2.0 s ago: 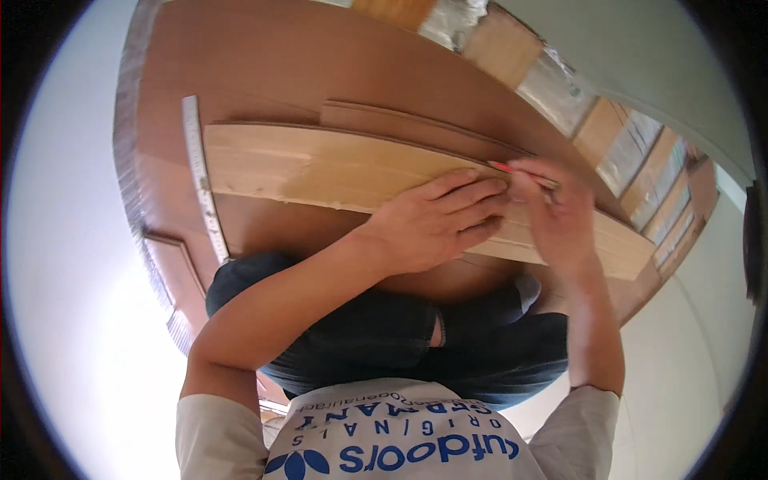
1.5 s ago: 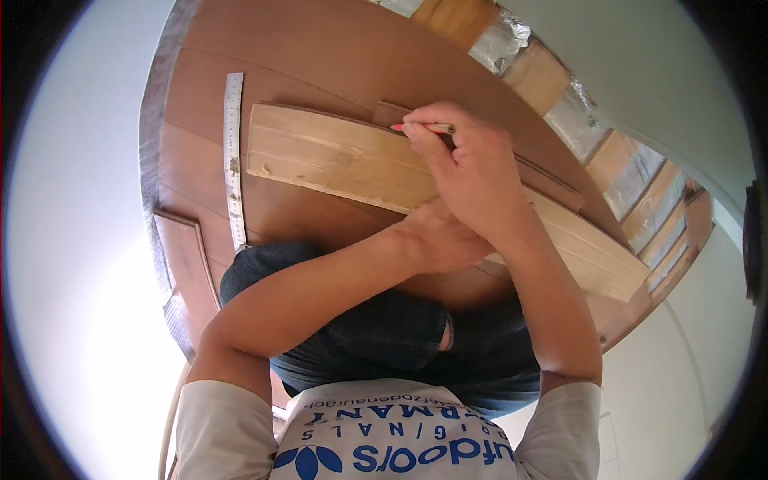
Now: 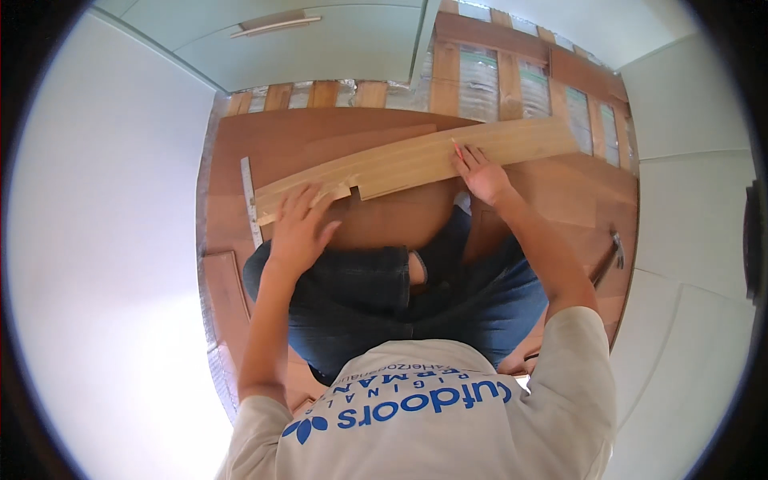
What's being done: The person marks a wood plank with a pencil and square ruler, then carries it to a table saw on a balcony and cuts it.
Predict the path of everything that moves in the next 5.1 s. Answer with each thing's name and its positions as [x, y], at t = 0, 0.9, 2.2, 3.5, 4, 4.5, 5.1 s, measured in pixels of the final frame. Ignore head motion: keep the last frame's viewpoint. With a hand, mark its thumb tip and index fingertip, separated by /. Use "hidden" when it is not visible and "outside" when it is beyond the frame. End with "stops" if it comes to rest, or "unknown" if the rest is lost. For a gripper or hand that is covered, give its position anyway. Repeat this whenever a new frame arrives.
red pencil: [460, 155] [606, 218] hidden [584, 249] [576, 176] [575, 265] [575, 264]
long notched wood plank: [414, 162] [549, 178] [578, 214] [573, 219] [564, 180] [563, 207] [557, 227]
left hand: [333, 223]/[330, 196] [272, 285]/[273, 274] outside unknown
right hand: [465, 170]/[456, 153] [595, 222]/[598, 209] [584, 241]/[582, 243] [565, 241]/[578, 239] [549, 257]/[567, 253] [561, 259]/[577, 255] [556, 261]/[571, 256]

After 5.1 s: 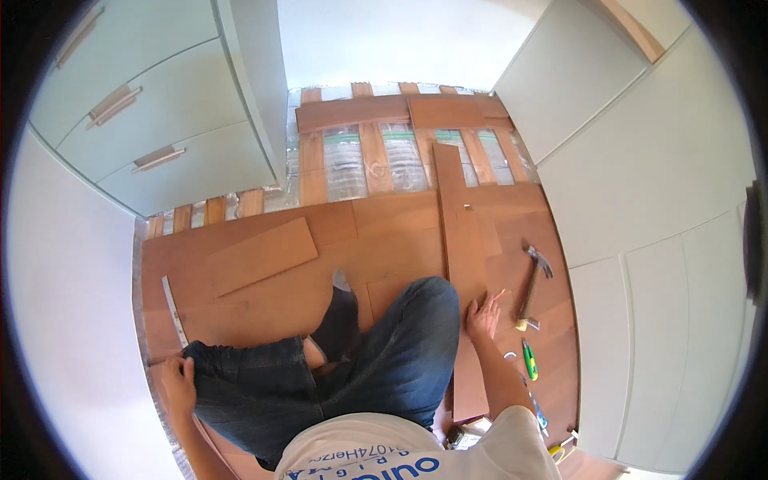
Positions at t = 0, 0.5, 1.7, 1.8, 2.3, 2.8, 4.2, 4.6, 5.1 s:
long notched wood plank: [466, 270] [468, 270] [481, 246] [476, 243] [498, 225] [365, 220] [274, 224] [276, 230] [294, 241]
left hand: [188, 361]/[182, 355] [188, 362]/[185, 354] [193, 353]/[193, 347] [188, 359]/[188, 353] [191, 362]/[191, 356] [192, 354]/[192, 349] [202, 341]/[203, 337] [195, 344]/[198, 345] [194, 340]/[198, 341]
right hand: [475, 302]/[491, 291] [474, 303]/[490, 293] [489, 290]/[505, 287] [482, 287]/[489, 290] [553, 296]/[558, 295] [427, 211]/[439, 211] [326, 211]/[331, 191] [342, 208]/[347, 185] [280, 228]/[276, 206]

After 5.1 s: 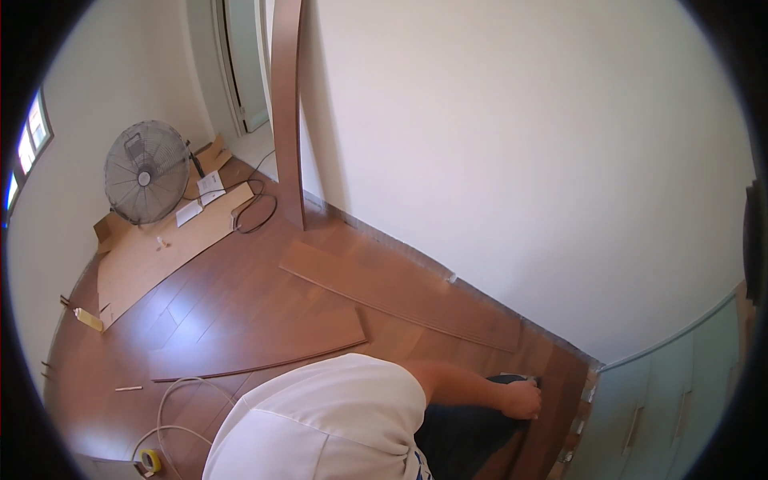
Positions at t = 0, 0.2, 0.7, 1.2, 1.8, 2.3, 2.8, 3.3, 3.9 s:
left hand: [532, 417]/[525, 412] [532, 411]/[524, 408] [526, 387]/[529, 387] [529, 383]/[532, 384] [535, 379]/[537, 379] [534, 377]/[536, 376] [536, 391]/[537, 393] [536, 388]/[538, 390] [541, 433]/[546, 430]

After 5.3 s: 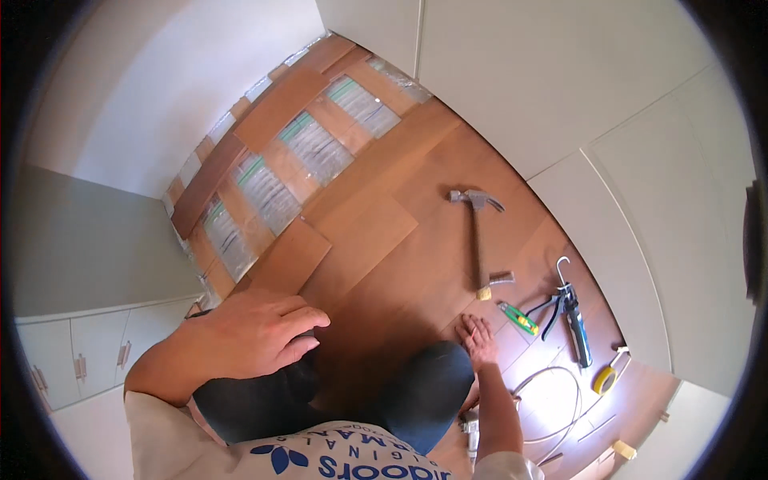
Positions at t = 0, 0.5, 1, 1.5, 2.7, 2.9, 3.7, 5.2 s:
left hand: [308, 350]/[312, 331] [239, 410]/[235, 395] [246, 440]/[229, 429] [236, 443]/[242, 438] [235, 446]/[216, 443] [233, 443]/[220, 439] [231, 433]/[230, 426] [235, 430]/[231, 416]
right hand: [462, 342]/[457, 325] [464, 335]/[461, 317] [468, 334]/[465, 316] [469, 332]/[467, 315] [466, 336]/[463, 319] [465, 334]/[463, 318] [469, 332]/[467, 314] [471, 331]/[470, 313]

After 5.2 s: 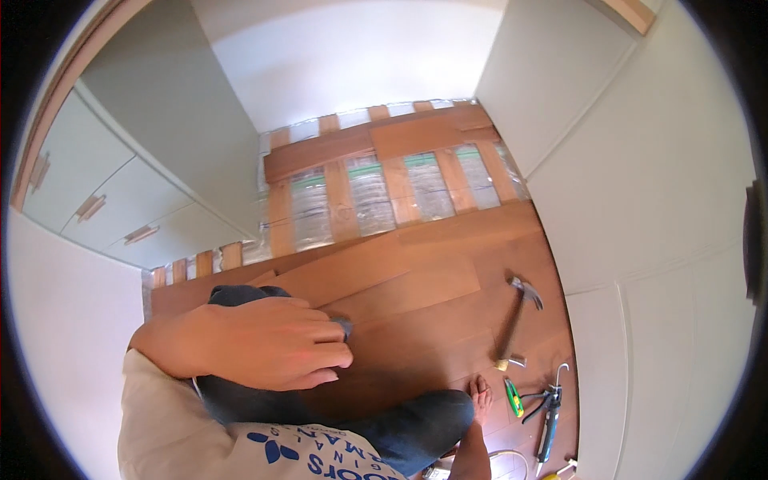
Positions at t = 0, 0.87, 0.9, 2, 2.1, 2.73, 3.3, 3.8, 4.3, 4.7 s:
left hand: [334, 377]/[333, 362] [333, 380]/[332, 364] [333, 380]/[330, 364] [337, 379]/[339, 362] [335, 380]/[340, 364] [333, 379]/[337, 364] [335, 379]/[341, 365] [334, 381]/[339, 366] [367, 177]/[362, 174] [381, 146]/[377, 154]

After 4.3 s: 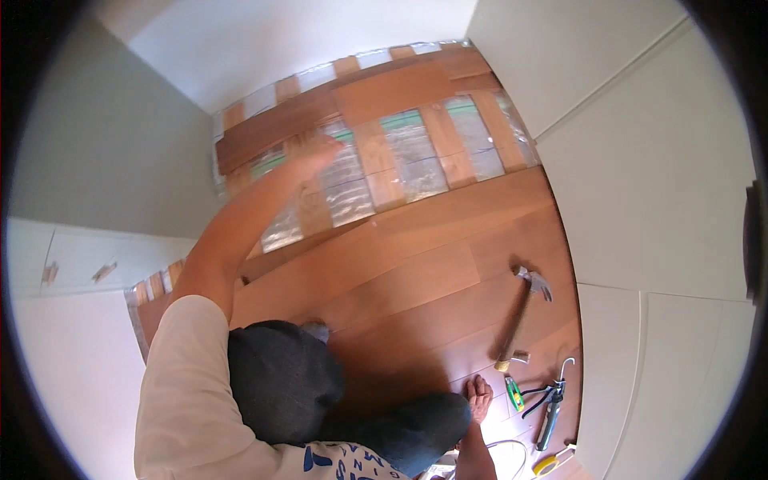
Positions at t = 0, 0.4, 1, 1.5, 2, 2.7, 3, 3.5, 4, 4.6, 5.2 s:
red pencil: hidden hidden hidden hidden hidden hidden hidden hidden hidden [503, 393] [482, 417]
short wood plank: [394, 91] [398, 90] [332, 72] [329, 79] stops
long plain wood plank: [326, 107] [326, 107] [326, 107] [368, 90] [367, 109] [387, 177] [388, 181] [384, 187] [362, 192] [362, 192] [371, 188]
left hand: [341, 148]/[336, 144] [355, 107]/[352, 117] [280, 84]/[280, 92] [286, 153]/[287, 107] [305, 182]/[300, 140] [302, 235]/[307, 191] [315, 230]/[322, 188] [311, 216]/[322, 200] [288, 335]/[294, 328] [280, 355]/[286, 349] [294, 216]/[283, 197]
right hand: [466, 390]/[470, 380] [465, 395]/[469, 387] [468, 400]/[471, 392] [467, 399]/[470, 392] [464, 396]/[469, 386] [463, 394]/[469, 381] [464, 394]/[471, 382] [464, 392]/[473, 381] [472, 383]/[477, 376] [494, 397]/[491, 391] [467, 422]/[469, 411]

